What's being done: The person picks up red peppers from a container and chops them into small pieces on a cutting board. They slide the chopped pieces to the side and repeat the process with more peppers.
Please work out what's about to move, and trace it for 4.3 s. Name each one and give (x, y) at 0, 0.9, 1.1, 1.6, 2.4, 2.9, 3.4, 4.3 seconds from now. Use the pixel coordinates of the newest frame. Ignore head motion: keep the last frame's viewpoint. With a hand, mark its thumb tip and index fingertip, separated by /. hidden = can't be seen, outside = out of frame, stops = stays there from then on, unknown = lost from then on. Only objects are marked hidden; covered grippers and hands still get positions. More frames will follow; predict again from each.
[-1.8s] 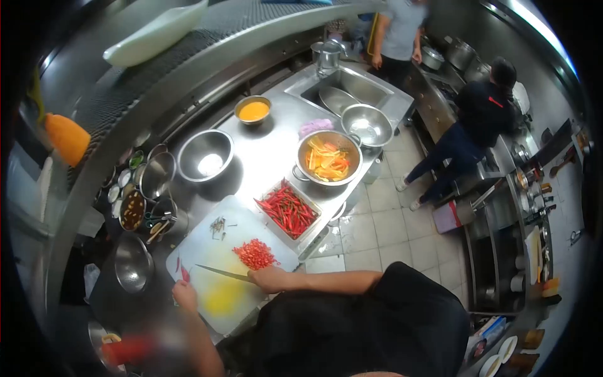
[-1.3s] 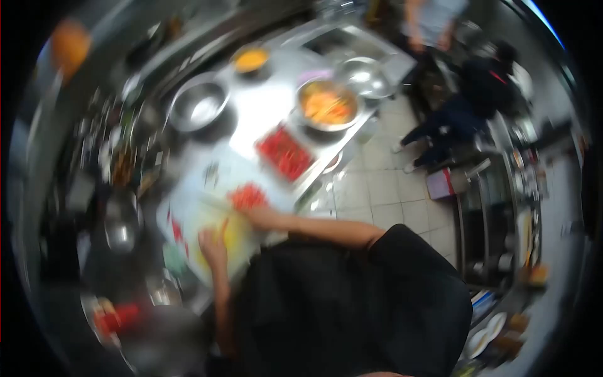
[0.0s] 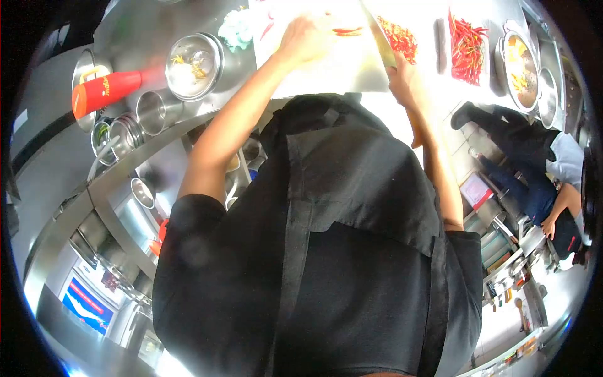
kitchen knife with yellow handle: (387, 55) (379, 44) (375, 48) (376, 47) (367, 40) (360, 41) (359, 44) (358, 46)
red chili pepper: (348, 34) (360, 51) (366, 51) (359, 50) (356, 51) hidden hidden hidden
red chili pepper: (345, 29) (362, 44) (366, 45) (359, 43) (358, 47) hidden hidden hidden
left hand: (332, 33)/(336, 22) (361, 59)/(366, 53) (362, 61)/(367, 51) (357, 53)/(364, 50) (352, 47)/(358, 47) (350, 50)/(355, 47) (343, 51)/(352, 48) (344, 46)/(351, 44)
right hand: (390, 67)/(394, 58) (398, 69)/(395, 50) (387, 68)/(376, 41) (384, 68)/(382, 55) (377, 71)/(374, 32) (366, 62)/(368, 50) (362, 60)/(361, 47) (365, 61)/(359, 44)

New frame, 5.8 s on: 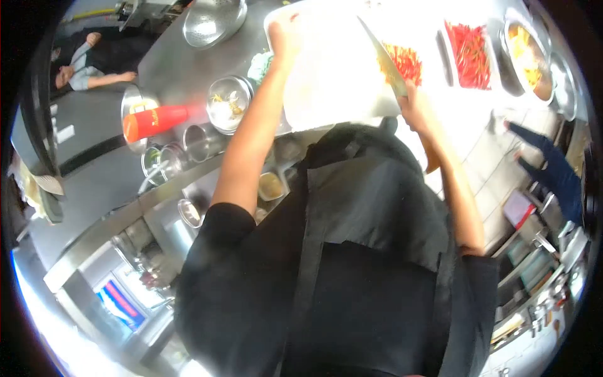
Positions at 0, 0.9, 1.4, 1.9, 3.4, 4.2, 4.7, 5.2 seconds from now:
kitchen knife with yellow handle: (397, 81) (390, 81) (380, 80) (382, 83) (365, 76) (363, 76) (354, 72) (353, 76)
pair of red chili peppers: hidden (292, 18) (342, 77) (354, 81) hidden (350, 73) (344, 75) (342, 74)
left hand: (310, 15)/(305, 11) (300, 26)/(297, 24) (333, 84)/(331, 73) (353, 85)/(355, 76) (353, 76)/(361, 75) (344, 76)/(351, 74) (343, 75)/(345, 74) (338, 75)/(343, 72)
right hand: (402, 94)/(404, 83) (402, 91)/(396, 83) (388, 89)/(386, 79) (392, 98)/(392, 87) (379, 96)/(378, 89) (371, 91)/(365, 74) (366, 94)/(363, 77) (361, 87)/(355, 72)

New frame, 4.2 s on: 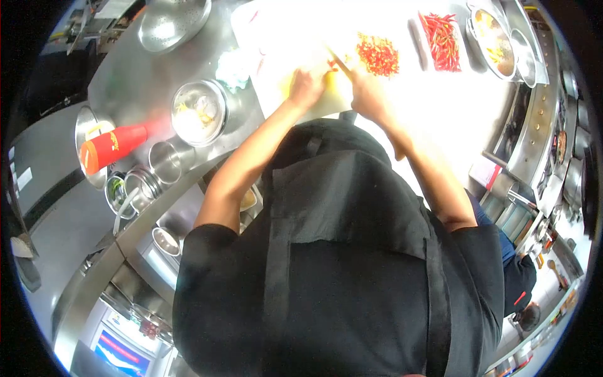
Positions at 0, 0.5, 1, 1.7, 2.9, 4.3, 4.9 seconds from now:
kitchen knife with yellow handle: (344, 68) (335, 64) (333, 68) (340, 72) (360, 93) (380, 74) (382, 66)
red chili pepper: (259, 65) (259, 65) (259, 65) (259, 65) (259, 65) (312, 39) (330, 63)
left hand: (326, 69)/(334, 66) (323, 68)/(325, 66) (317, 68)/(323, 64) (328, 65)/(333, 55) (253, 58)/(249, 58) (317, 44)/(313, 39) (259, 45)/(266, 42)
right hand: (353, 82)/(346, 66) (348, 85)/(343, 69) (343, 79)/(336, 64) (357, 91)/(354, 82) (376, 108)/(375, 98) (389, 91)/(389, 80) (393, 83)/(394, 70)

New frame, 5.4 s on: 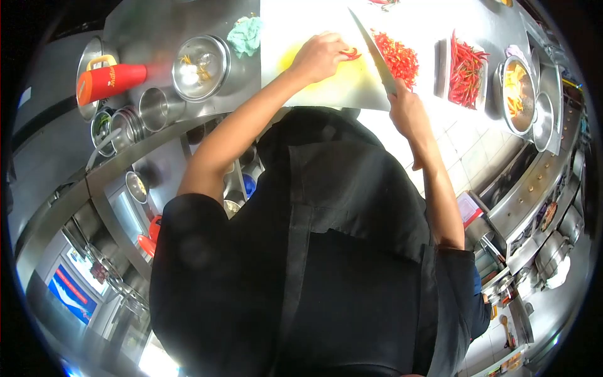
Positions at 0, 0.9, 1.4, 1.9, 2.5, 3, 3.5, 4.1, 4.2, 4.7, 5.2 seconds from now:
kitchen knife with yellow handle: (387, 79) (371, 64) (363, 62) (365, 66) (361, 67) (374, 71) (367, 67) (363, 66) (359, 66) (416, 81) (422, 73)
pile of chopped red pepper: (399, 59) (399, 59) (399, 59) (399, 59) (399, 59) (399, 59) (399, 59) (399, 59) (399, 59) (395, 63) (409, 69)
left hand: (345, 58)/(347, 52) (350, 58)/(355, 58) (350, 64)/(353, 62) (344, 63)/(350, 60) (346, 59)/(350, 58) (341, 72)/(350, 67) (350, 66)/(355, 66) (350, 63)/(350, 63) (349, 67)/(349, 66) (336, 52)/(336, 49) (389, 9)/(398, 9)
right hand: (392, 96)/(396, 85) (384, 80)/(383, 73) (370, 79)/(373, 72) (372, 82)/(375, 76) (368, 83)/(368, 76) (379, 84)/(383, 77) (375, 85)/(376, 77) (371, 90)/(371, 80) (366, 87)/(367, 77) (411, 94)/(414, 86) (424, 100)/(429, 81)

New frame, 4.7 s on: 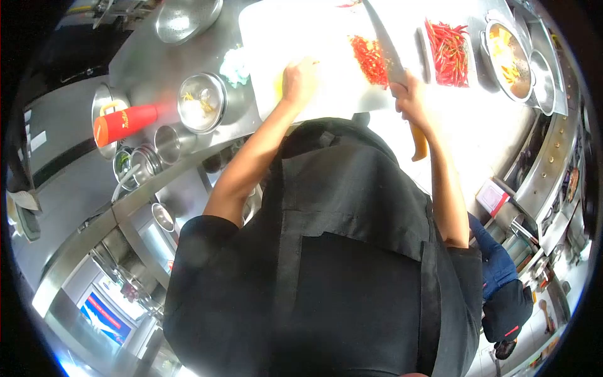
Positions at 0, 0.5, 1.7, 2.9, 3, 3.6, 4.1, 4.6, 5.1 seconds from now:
kitchen knife with yellow handle: (397, 74) (400, 64) (402, 100) (397, 101) (397, 102) (397, 103) (390, 103) stops
left hand: (316, 64)/(316, 62) (347, 11)/(356, 8) (439, 34)/(442, 32) (454, 43)/(452, 36) (455, 43)/(453, 36) (460, 57)/(463, 60) (448, 31)/(452, 31) (463, 67)/(465, 63) (462, 68)/(465, 72)
right hand: (394, 87)/(397, 79) (410, 90)/(410, 70) (412, 128)/(415, 114) (410, 131)/(411, 113) (409, 132)/(411, 113) (409, 131)/(411, 112) (402, 129)/(404, 112) stops

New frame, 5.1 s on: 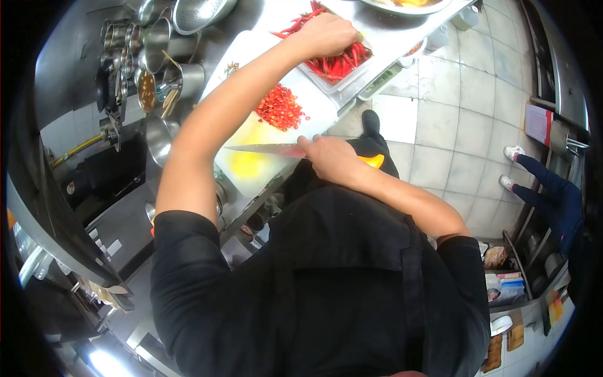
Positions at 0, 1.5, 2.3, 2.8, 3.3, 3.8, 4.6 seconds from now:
kitchen knife with yellow handle: (289, 150) (280, 161) (279, 164) (281, 165) (278, 166) (276, 144) (274, 137)
handful of red chili peppers: (290, 32) (277, 34) (279, 38) (272, 40) (255, 38) (229, 159) (221, 150)
left hand: (345, 41)/(354, 39) (325, 37)/(332, 27) (319, 63)/(332, 59) (313, 65)/(311, 63) (265, 35)/(262, 29) (237, 161)/(230, 154) (217, 160)/(204, 149)
right hand: (318, 163)/(310, 148) (308, 167)/(299, 156) (310, 174)/(298, 159) (311, 174)/(300, 160) (304, 172)/(294, 160) (289, 149)/(285, 138) (284, 151)/(283, 138)

